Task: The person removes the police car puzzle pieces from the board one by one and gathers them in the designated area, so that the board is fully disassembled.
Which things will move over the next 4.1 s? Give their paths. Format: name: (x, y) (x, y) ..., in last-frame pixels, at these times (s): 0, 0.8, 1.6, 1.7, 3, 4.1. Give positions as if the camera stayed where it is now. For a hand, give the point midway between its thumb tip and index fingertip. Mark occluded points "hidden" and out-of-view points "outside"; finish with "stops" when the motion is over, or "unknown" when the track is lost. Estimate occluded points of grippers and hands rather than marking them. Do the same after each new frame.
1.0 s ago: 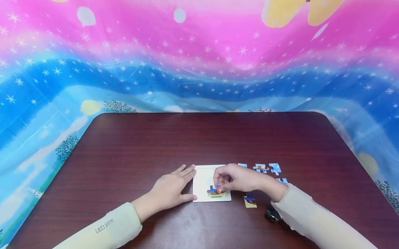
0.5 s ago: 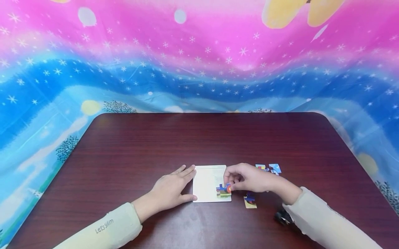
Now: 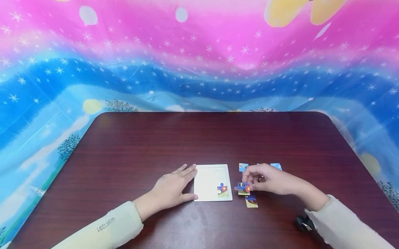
blue puzzle edge piece with red light: (243, 188) (266, 192) (272, 201) stops
right hand: (249, 187) (273, 189) (279, 195) (279, 194) (232, 179) (224, 187)

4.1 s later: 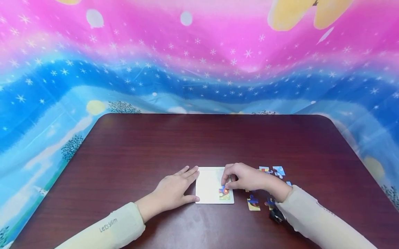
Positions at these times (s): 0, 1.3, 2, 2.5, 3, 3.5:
blue and yellow-green puzzle corner piece: (224, 193) (228, 191) (248, 187) (266, 187) (282, 191) (291, 198)
right hand: (226, 189) (229, 186) (250, 182) (269, 182) (284, 186) (295, 191)

